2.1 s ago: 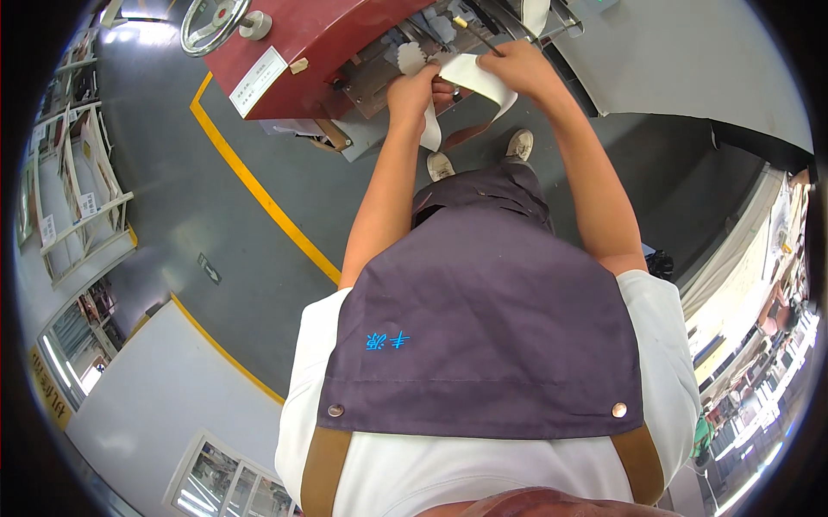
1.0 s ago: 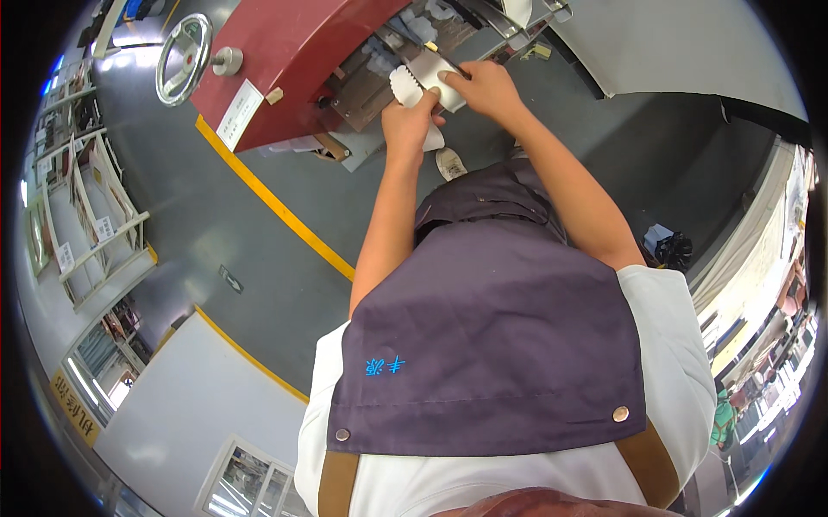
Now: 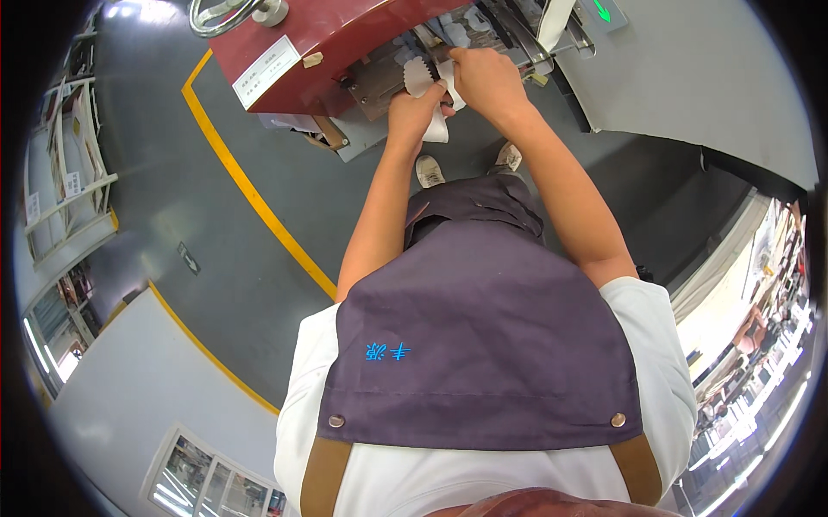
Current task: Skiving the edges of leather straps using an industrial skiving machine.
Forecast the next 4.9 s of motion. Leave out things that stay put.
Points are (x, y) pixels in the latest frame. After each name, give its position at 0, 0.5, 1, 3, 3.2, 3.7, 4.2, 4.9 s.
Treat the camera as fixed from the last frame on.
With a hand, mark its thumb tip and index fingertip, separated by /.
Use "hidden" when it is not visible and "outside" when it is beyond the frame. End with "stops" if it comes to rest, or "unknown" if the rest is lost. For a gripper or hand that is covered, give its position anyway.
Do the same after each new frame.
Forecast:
thin blue-handled tool with yellow tip: (440, 48) (439, 48) (438, 46) (472, 119) (475, 123) (487, 127) (502, 106) (470, 61)
white scalloped leather strap: (426, 93) (422, 88) (423, 86) (446, 129) (453, 130) (470, 145) (487, 131) (467, 100)
left hand: (443, 85)/(445, 88) (451, 86)/(454, 88) (452, 86)/(454, 91) (440, 117)/(446, 117) (449, 122)/(451, 121) (442, 115)/(446, 122) (456, 98)/(459, 115) (452, 76)/(455, 95)
right hand: (462, 68)/(452, 57) (457, 71)/(459, 69) (456, 59)/(443, 49) (462, 136)/(465, 142) (466, 136)/(467, 142) (478, 145)/(489, 152) (494, 121)/(492, 132) (466, 74)/(476, 83)

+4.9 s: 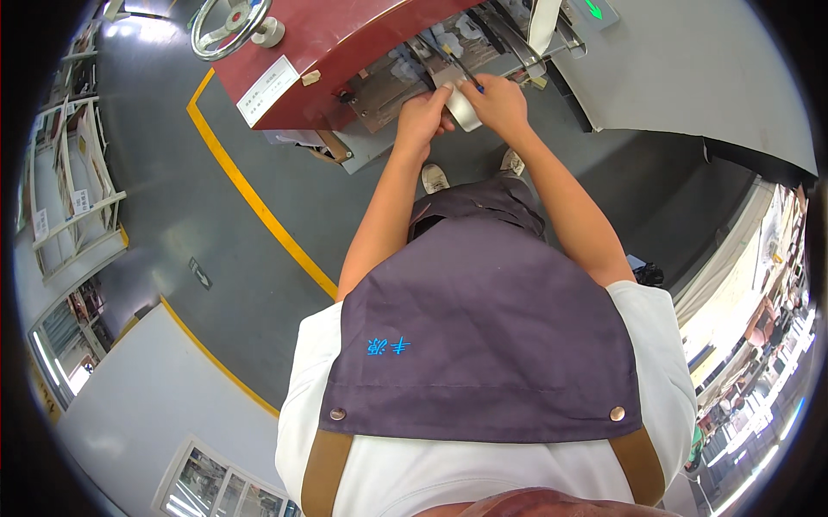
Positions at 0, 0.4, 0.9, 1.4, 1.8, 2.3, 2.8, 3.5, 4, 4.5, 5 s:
thin blue-handled tool with yellow tip: (464, 70) (462, 64) (456, 51) (436, 56) (439, 58) (431, 59) (430, 59) outside (616, 145) (515, 80) (509, 93)
white scalloped leather strap: (462, 109) (460, 109) (452, 95) (444, 92) (441, 87) (449, 107) (450, 107) (462, 104) (462, 104) hidden hidden
bundle of white leather straps: (545, 21) (545, 21) (545, 21) (545, 21) (545, 21) (545, 21) (545, 21) outside (529, 68) (470, 104) (450, 114)
left hand: (447, 86)/(452, 104) (448, 86)/(443, 103) (446, 82)/(442, 94) (451, 87)/(449, 100) (450, 82)/(452, 100) (451, 88)/(448, 99) (456, 91)/(445, 102) (484, 20)/(475, 20) (521, 31)/(546, 30) (473, 110)/(493, 109) (455, 122)/(469, 108)
right hand: (461, 83)/(472, 91) (453, 78)/(469, 89) (462, 64)/(469, 64) (456, 68)/(449, 64) (455, 72)/(443, 63) (449, 75)/(453, 76) (450, 70)/(445, 62) outside (591, 155)/(589, 141) (483, 109)/(495, 91) (477, 113)/(487, 101)

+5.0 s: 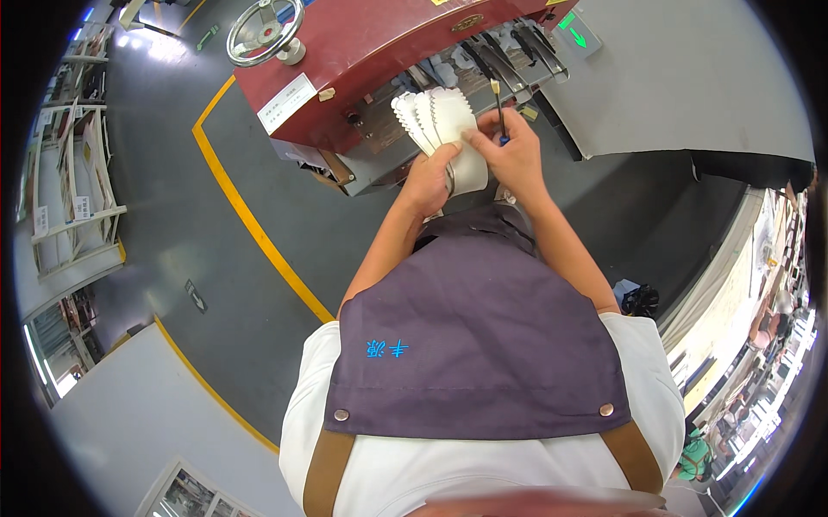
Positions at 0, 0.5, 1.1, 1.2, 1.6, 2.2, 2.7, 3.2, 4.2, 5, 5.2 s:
thin blue-handled tool with yellow tip: (501, 114) (502, 95) (504, 111) (501, 137) (539, 150) (562, 120) (466, 106) (449, 90) (456, 87) (436, 89) (437, 88)
bundle of white leather straps: (448, 136) (464, 152) (456, 154) (447, 153) (408, 158) (404, 145) (423, 116) (423, 113) (419, 107) (424, 160) (398, 150)
white scalloped leather strap: hidden hidden hidden (462, 168) (520, 185) (557, 162) (470, 130) (465, 124) (454, 119) (437, 119) (435, 113)
left hand: (453, 142)/(465, 131) (472, 175)/(491, 157) (446, 139)/(483, 152) (430, 134)/(476, 147) (406, 150)/(420, 135) (418, 150)/(431, 141) (446, 123)/(449, 127) (443, 121)/(447, 126) (442, 116)/(443, 124) (431, 148)/(431, 135) (417, 142)/(432, 138)
right hand: (472, 133)/(481, 122) (487, 128)/(486, 111) (484, 134)/(487, 124) (482, 157)/(482, 149) (533, 186)/(530, 182) (554, 147)/(556, 152) (460, 122)/(463, 134) (445, 105)/(459, 111) (449, 103)/(462, 116) (454, 103)/(447, 93) (454, 102)/(451, 96)

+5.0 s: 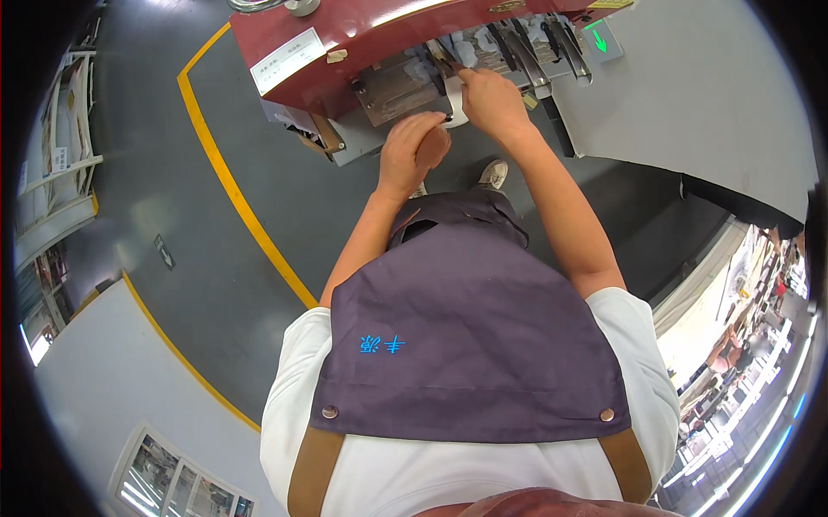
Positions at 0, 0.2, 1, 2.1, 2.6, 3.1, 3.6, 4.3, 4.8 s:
thin blue-handled tool with yellow tip: (450, 66) (452, 66) (455, 73) (473, 80) (465, 115) (590, 134) (478, 133) (502, 87) (497, 79)
bundle of white leather straps: (431, 145) (404, 129) (428, 100) (416, 108) (392, 115) (400, 124) (413, 121) (425, 84) (421, 93)
white scalloped leather strap: (455, 103) (455, 97) (443, 82) (461, 86) (503, 120) (503, 120) (503, 120) hidden hidden
white scalloped leather strap: hidden hidden hidden hidden (438, 146) (552, 189) (459, 138) (484, 125) (480, 119)
left hand: (436, 129)/(437, 114) (421, 120)/(436, 118) (446, 100)/(456, 105) (416, 96)/(442, 113) (401, 112)/(427, 109) (428, 139)/(435, 132) (446, 130)/(440, 128) (450, 83)/(451, 98) (446, 92)/(446, 101)
right hand: (467, 85)/(461, 73) (468, 84)/(465, 76) (468, 90)/(465, 90) (467, 100)/(470, 90) (460, 134)/(465, 126) (567, 156)/(561, 147) (469, 154)/(469, 153) (489, 108)/(489, 116) (487, 103)/(488, 111)

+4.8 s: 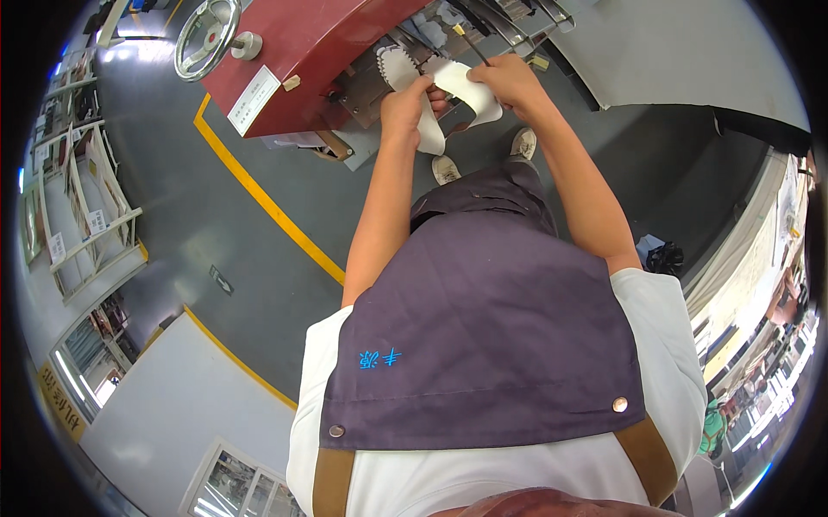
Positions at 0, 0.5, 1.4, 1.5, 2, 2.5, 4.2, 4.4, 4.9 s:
thin blue-handled tool with yellow tip: (475, 49) (466, 50) (471, 65) (468, 65) (473, 49) (464, 60) (449, 55) (443, 53) (425, 53)
white scalloped leather strap: (471, 93) (470, 94) (466, 100) (458, 95) (468, 92) (459, 93) (442, 85) (446, 90) (436, 82)
left hand: (430, 75)/(434, 85) (427, 75)/(431, 83) (435, 101)/(427, 68) (429, 100)/(422, 70) (440, 100)/(427, 67) (434, 102)/(421, 71) (432, 82)/(434, 89) stops
right hand: (472, 76)/(477, 83) (469, 75)/(476, 84) (467, 85)/(474, 94) (464, 83)/(472, 91) (468, 69)/(474, 86) (462, 78)/(466, 90) (442, 66)/(458, 79) (441, 65)/(453, 71) (441, 65)/(435, 55)

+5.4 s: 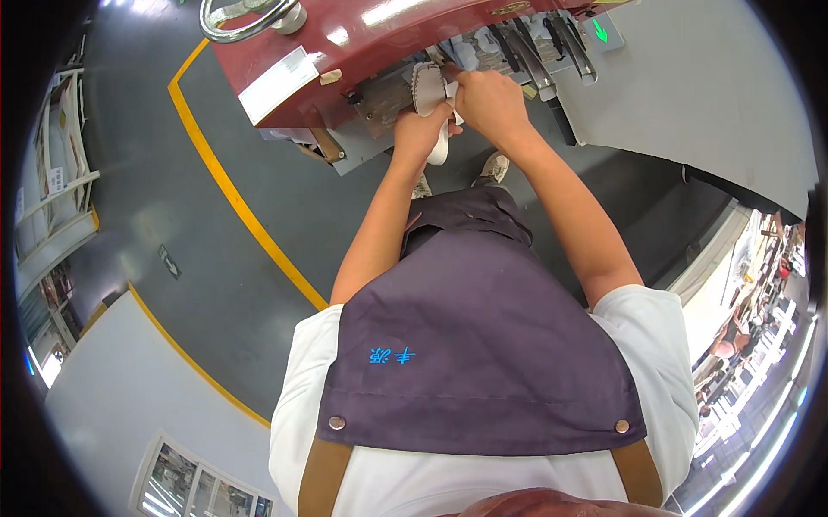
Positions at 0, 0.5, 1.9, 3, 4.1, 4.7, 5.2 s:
thin blue-handled tool with yellow tip: (449, 70) (450, 66) (472, 100) (697, 251) (517, 102) (514, 104) (499, 135)
bundle of white leather straps: (431, 97) (435, 99) (438, 157) (315, 159) (458, 134) (454, 133) (446, 132)
white scalloped leather strap: hidden hidden hidden (566, 220) (494, 157) (491, 155) (485, 130)
left hand: (450, 103)/(452, 107) (452, 106)/(453, 110) (428, 129)/(460, 151) (325, 159)/(326, 138) (493, 152)/(482, 144) (481, 156)/(475, 151) (480, 144)/(477, 138)
right hand: (465, 87)/(454, 77) (464, 81)/(447, 66) (455, 125)/(460, 109) (710, 245)/(704, 240) (493, 119)/(490, 122) (491, 123)/(492, 123) (503, 144)/(505, 133)

